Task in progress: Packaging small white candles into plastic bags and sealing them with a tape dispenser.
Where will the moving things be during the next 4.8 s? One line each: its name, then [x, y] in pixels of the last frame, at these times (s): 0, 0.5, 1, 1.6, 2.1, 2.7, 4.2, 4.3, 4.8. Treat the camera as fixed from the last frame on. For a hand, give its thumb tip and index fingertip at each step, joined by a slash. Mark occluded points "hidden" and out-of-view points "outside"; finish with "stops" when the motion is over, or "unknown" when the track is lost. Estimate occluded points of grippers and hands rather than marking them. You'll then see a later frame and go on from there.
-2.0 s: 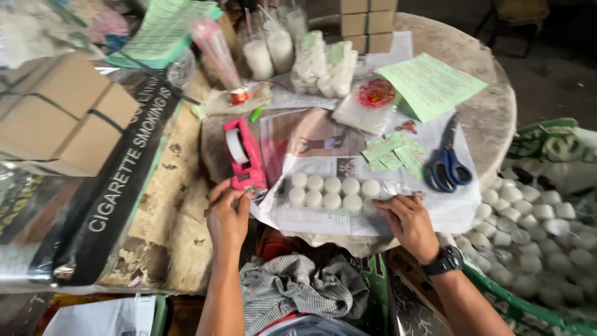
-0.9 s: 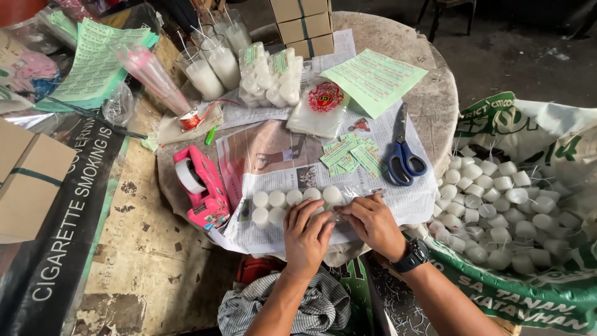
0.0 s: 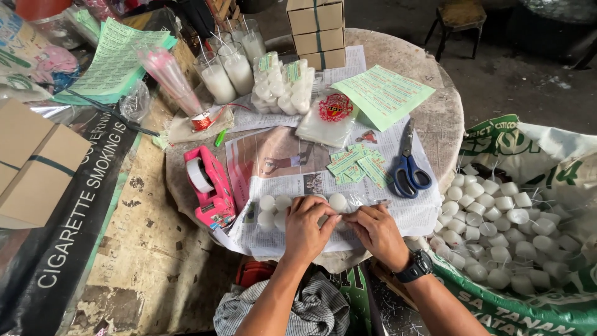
left hand: [339, 217]/[332, 219] [332, 213]/[328, 209] [338, 240]/[331, 212] [343, 226]/[328, 219] [263, 233]/[259, 231] [264, 230]/[256, 232] [198, 192]/[202, 197] [192, 188]/[195, 190] [208, 221]/[213, 221]
right hand: [348, 222]/[346, 222] [348, 223]/[348, 211] [348, 223]/[338, 208] [344, 224]/[336, 211] stops

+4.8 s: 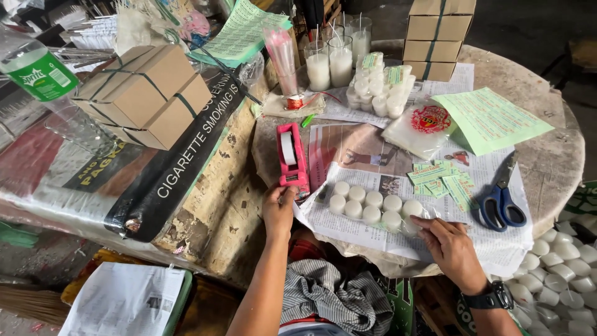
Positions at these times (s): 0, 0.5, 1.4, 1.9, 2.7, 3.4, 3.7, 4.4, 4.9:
left hand: [292, 187]/[294, 190] [315, 215]/[314, 215] [345, 213]/[346, 207] [350, 211]/[347, 203] [348, 203]/[342, 199] [355, 219]/[348, 189] [295, 172]/[286, 167] [297, 186]/[296, 188] [279, 196]/[279, 196]

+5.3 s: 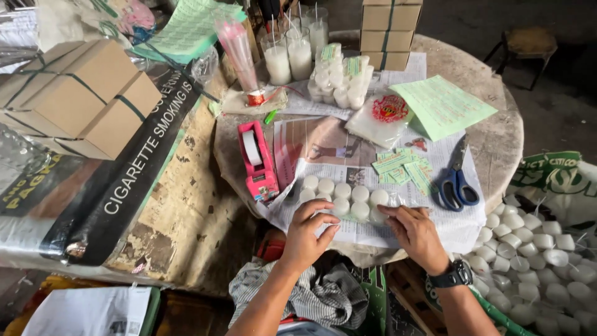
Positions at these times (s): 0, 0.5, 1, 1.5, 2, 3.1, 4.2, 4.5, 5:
clear plastic bag of small white candles: [343, 199] [346, 198] [346, 198] [344, 198] [346, 198] [337, 175] [334, 179] stops
left hand: [337, 224]/[337, 222] [342, 211]/[340, 207] [339, 206]/[336, 202] [339, 200]/[333, 201] [355, 228]/[351, 194] [327, 199]/[326, 179] [319, 219]/[319, 219] [326, 213]/[313, 206] [323, 217]/[323, 216]
right hand: [386, 219]/[382, 216] [388, 219]/[382, 212] [387, 219]/[380, 209] [386, 219]/[379, 211] [389, 221]/[381, 209] [366, 223]/[363, 206] [331, 232]/[335, 216] [334, 224]/[334, 217] [331, 223]/[332, 219]

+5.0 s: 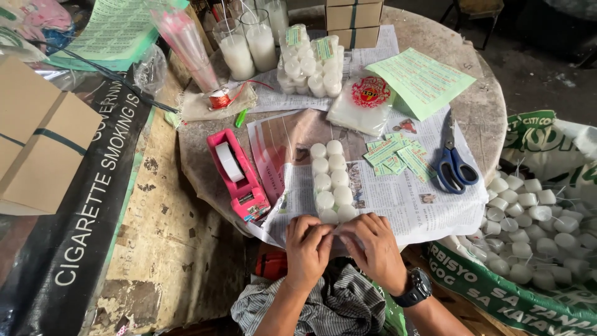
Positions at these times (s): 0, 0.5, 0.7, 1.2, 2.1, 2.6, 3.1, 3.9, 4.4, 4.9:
left hand: [333, 232]/[332, 229] [332, 236]/[329, 234] [329, 236]/[331, 227] [340, 233]/[332, 236] [334, 233]/[334, 227] [344, 240]/[344, 226] [344, 236]/[336, 239] [339, 228]/[327, 232] [340, 222]/[337, 220] [342, 218]/[334, 220]
right hand: [343, 236]/[342, 231] [346, 230]/[347, 228] [342, 233]/[346, 232] [361, 229]/[354, 223] [348, 221]/[354, 223] [353, 225]/[353, 222] [363, 234]/[359, 222] [345, 223]/[346, 221] [345, 217]/[350, 218] [346, 218]/[350, 216]

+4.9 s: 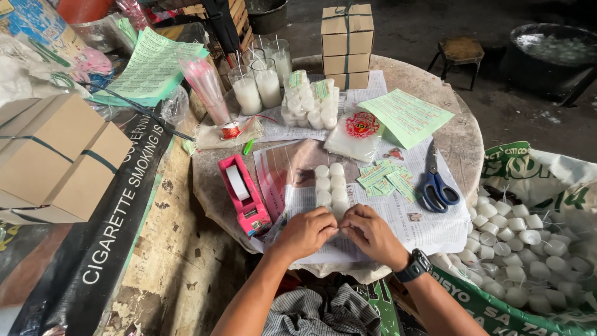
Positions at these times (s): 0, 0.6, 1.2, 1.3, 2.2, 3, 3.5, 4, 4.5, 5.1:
left hand: [337, 230]/[329, 232] [335, 226]/[332, 226] [330, 225]/[325, 222] [331, 227]/[323, 223] [333, 225]/[322, 230] [244, 197]/[245, 202] [256, 233]/[256, 235] [280, 257]/[279, 257] [340, 237]/[345, 235] [340, 236]/[342, 230]
right hand: [340, 230]/[344, 229] [347, 230]/[345, 223] [341, 231]/[340, 221] [343, 233]/[342, 220] [349, 238]/[340, 233] [348, 238]/[338, 234] [348, 238]/[342, 230] [350, 238]/[345, 228] [355, 243]/[352, 230] [349, 237]/[353, 229]

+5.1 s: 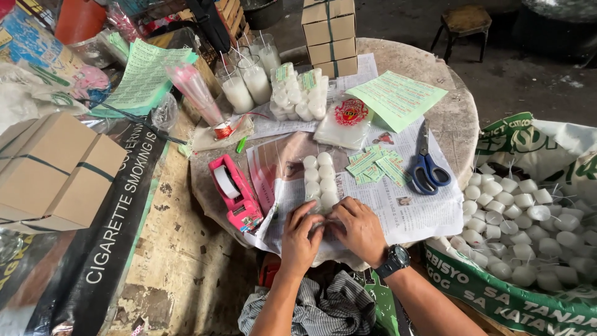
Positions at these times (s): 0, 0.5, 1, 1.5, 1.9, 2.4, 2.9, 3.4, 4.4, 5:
clear plastic bag of small white candles: [320, 186] [320, 187] [318, 186] [317, 187] [315, 186] [307, 193] [305, 193] [308, 197] [308, 201] [308, 196]
left hand: [322, 226]/[322, 221] [323, 220]/[316, 220] [321, 210]/[316, 216] [317, 201]/[313, 192] [308, 219]/[307, 213] [320, 236]/[303, 233] [315, 236]/[301, 235] [308, 239]/[294, 228] [296, 238]/[293, 233] [274, 232]/[270, 224]
right hand: [333, 226]/[335, 218] [333, 227]/[336, 219] [332, 226]/[334, 220] [330, 225]/[323, 215] [324, 228]/[319, 198] [330, 228]/[319, 207] [327, 230]/[314, 207] [324, 228]/[315, 210] [321, 235]/[310, 219] [310, 239]/[307, 223]

